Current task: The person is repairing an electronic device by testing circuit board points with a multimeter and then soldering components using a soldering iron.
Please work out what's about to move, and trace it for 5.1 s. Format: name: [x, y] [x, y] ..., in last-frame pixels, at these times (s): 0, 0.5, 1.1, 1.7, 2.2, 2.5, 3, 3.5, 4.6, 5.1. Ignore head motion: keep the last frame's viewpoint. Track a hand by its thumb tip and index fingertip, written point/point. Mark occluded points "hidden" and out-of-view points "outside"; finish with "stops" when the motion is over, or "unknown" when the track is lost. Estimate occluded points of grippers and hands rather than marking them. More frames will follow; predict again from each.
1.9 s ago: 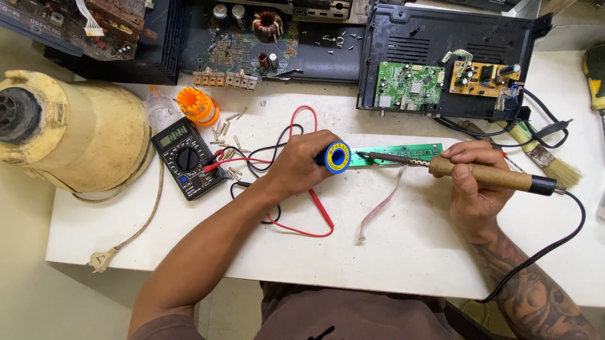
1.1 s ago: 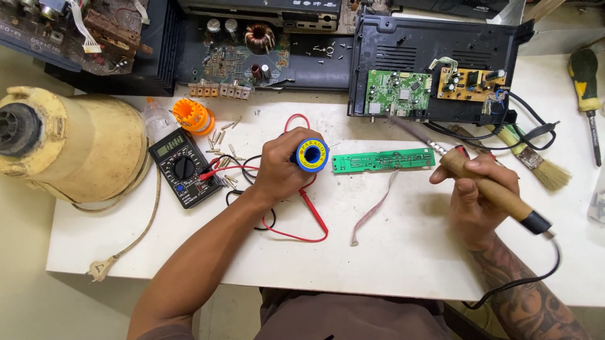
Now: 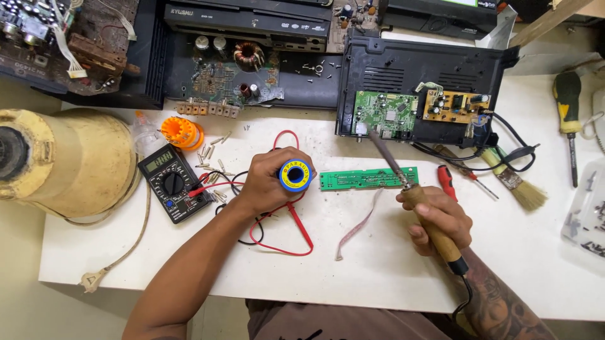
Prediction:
blue solder spool with yellow label: [295, 175] [302, 178] [308, 173] [312, 179] [313, 183] stops
soldering iron with wooden handle: [424, 213] [428, 207] [432, 205] [448, 206] [445, 208] stops
left hand: [311, 181]/[310, 169] [316, 183]/[316, 173] [317, 178]/[320, 164] [323, 179]/[322, 173] [322, 185]/[324, 176] stops
right hand: [412, 228]/[416, 208] [413, 211]/[427, 195] [410, 211]/[425, 193] [450, 210]/[443, 189] [443, 204]/[438, 196] stops

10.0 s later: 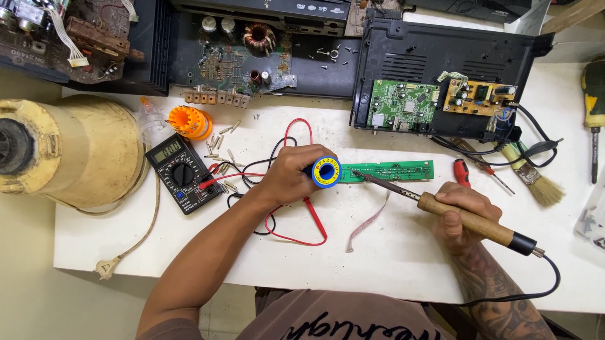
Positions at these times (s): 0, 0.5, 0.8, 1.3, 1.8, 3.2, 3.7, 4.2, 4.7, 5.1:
soldering iron with wooden handle: [452, 214] [451, 215] [452, 214] [449, 219] [439, 233] [437, 233] [436, 233] [436, 233] [457, 222] [448, 219]
right hand: [453, 212]/[445, 197] [451, 213]/[445, 196] [452, 212]/[445, 197] [448, 216]/[443, 201] [431, 231]/[431, 213] [430, 231]/[429, 214] [429, 231]/[429, 214] [429, 231]/[428, 215] [458, 227]/[450, 205] [448, 217]/[441, 201]

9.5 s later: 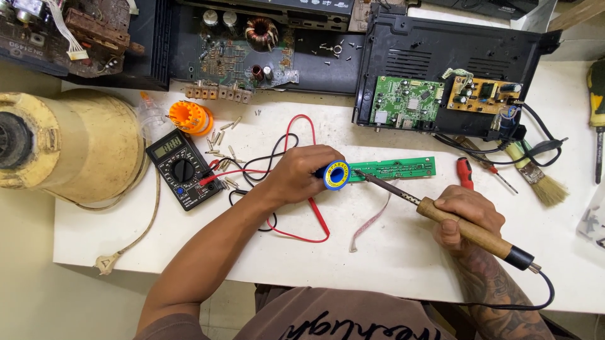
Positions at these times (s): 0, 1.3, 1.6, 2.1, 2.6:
soldering iron with wooden handle: [450, 220] [449, 221] [449, 221] [464, 215] [458, 215]
right hand: [449, 218]/[443, 202] [449, 219]/[442, 203] [449, 220]/[442, 203] [466, 216]/[456, 199] [459, 215]/[449, 199]

